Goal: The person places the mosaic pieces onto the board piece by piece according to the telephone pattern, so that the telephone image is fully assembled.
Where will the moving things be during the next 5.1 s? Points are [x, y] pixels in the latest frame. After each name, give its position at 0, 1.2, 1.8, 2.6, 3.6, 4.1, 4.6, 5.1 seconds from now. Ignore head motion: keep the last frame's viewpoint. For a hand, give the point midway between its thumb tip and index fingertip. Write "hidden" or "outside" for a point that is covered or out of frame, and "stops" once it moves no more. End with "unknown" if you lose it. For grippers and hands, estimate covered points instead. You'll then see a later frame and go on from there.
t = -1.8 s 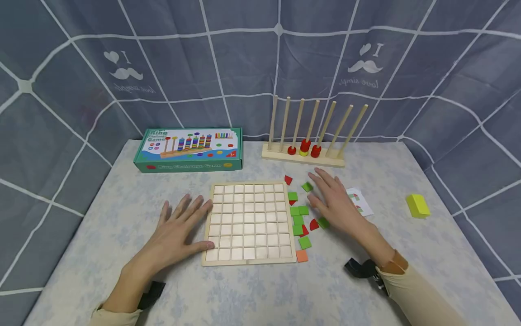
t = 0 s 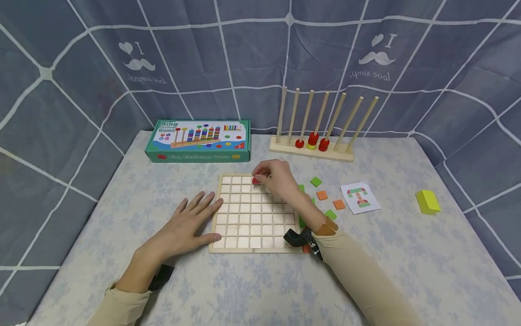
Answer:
red quarter-circle tile: [256, 180] [236, 189] stops
green square tile: [301, 188] [301, 188] [299, 189] [281, 185] [276, 198] stops
right hand: [251, 176] [248, 187] [293, 186] [275, 187] [272, 199] [279, 191] [294, 191] [297, 194]

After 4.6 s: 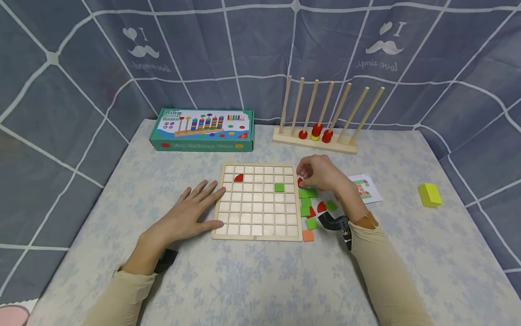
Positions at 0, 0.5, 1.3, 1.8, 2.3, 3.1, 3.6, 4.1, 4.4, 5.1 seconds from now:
red quarter-circle tile: [300, 182] [302, 183] [281, 176] stops
green square tile: [319, 173] [319, 173] [319, 173] [319, 173] [317, 172] [313, 171] [260, 182] [238, 186] stops
right hand: [296, 181] [299, 184] [283, 173] [277, 179] [298, 166] [309, 174] [256, 183] [232, 187] stops

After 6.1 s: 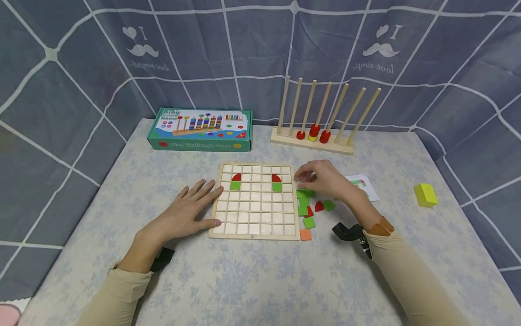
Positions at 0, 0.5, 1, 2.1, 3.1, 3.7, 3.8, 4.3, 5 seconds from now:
green square tile: [310, 194] [309, 189] [286, 175] [266, 178] stops
green square tile: [300, 194] [300, 194] [300, 194] [300, 194] [300, 194] [301, 190] [298, 185] [259, 173] [246, 177]
right hand: [295, 184] [305, 191] [281, 177] [270, 181] [298, 194] [297, 190] [295, 186] [256, 171] [243, 178]

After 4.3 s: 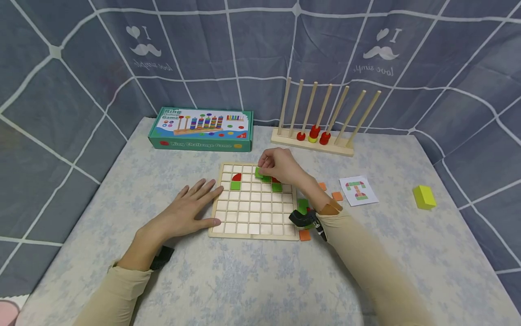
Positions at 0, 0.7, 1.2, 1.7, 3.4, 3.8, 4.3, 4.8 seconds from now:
green square tile: [260, 173] [246, 177] stops
green square tile: [302, 210] [302, 210] [302, 210] [302, 210] [304, 205] [292, 193] [260, 177] [256, 179]
right hand: [257, 171] [243, 178] [265, 185] [292, 201] [298, 208] [286, 196] [254, 178] [252, 181]

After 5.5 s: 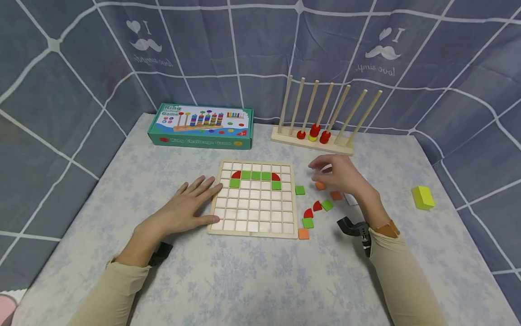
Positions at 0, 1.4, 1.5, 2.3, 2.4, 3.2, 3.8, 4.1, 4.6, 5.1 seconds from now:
orange square tile: [320, 186] [257, 182] stops
orange square tile: [336, 196] [336, 196] [336, 196] [336, 196] [336, 196] [337, 196] [309, 190] [282, 188] [256, 192] [254, 194]
right hand: [309, 174] [250, 183] [250, 184] [282, 197] [290, 197] [332, 196] [305, 192] [276, 191] [251, 193] [260, 197]

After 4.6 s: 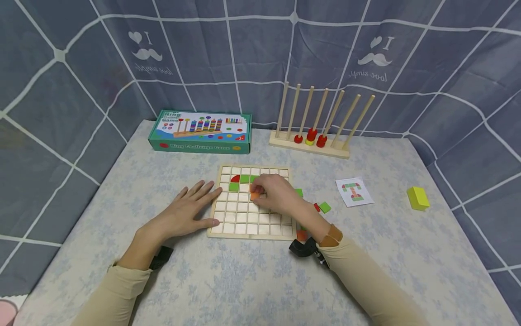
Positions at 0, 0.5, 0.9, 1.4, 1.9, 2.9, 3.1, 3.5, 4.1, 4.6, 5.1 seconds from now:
green square tile: [299, 193] [299, 193] [299, 193] [299, 193] [299, 193] [299, 193] [299, 193] [299, 193] [299, 193] [299, 191] [273, 206]
orange square tile: [302, 235] [302, 235] [302, 235] [302, 235] [303, 235] [255, 205] stops
right hand: [250, 197] [259, 200] [287, 204] [296, 232] [298, 237] [249, 208] [247, 211] [248, 212] [283, 188] [293, 192] [267, 208]

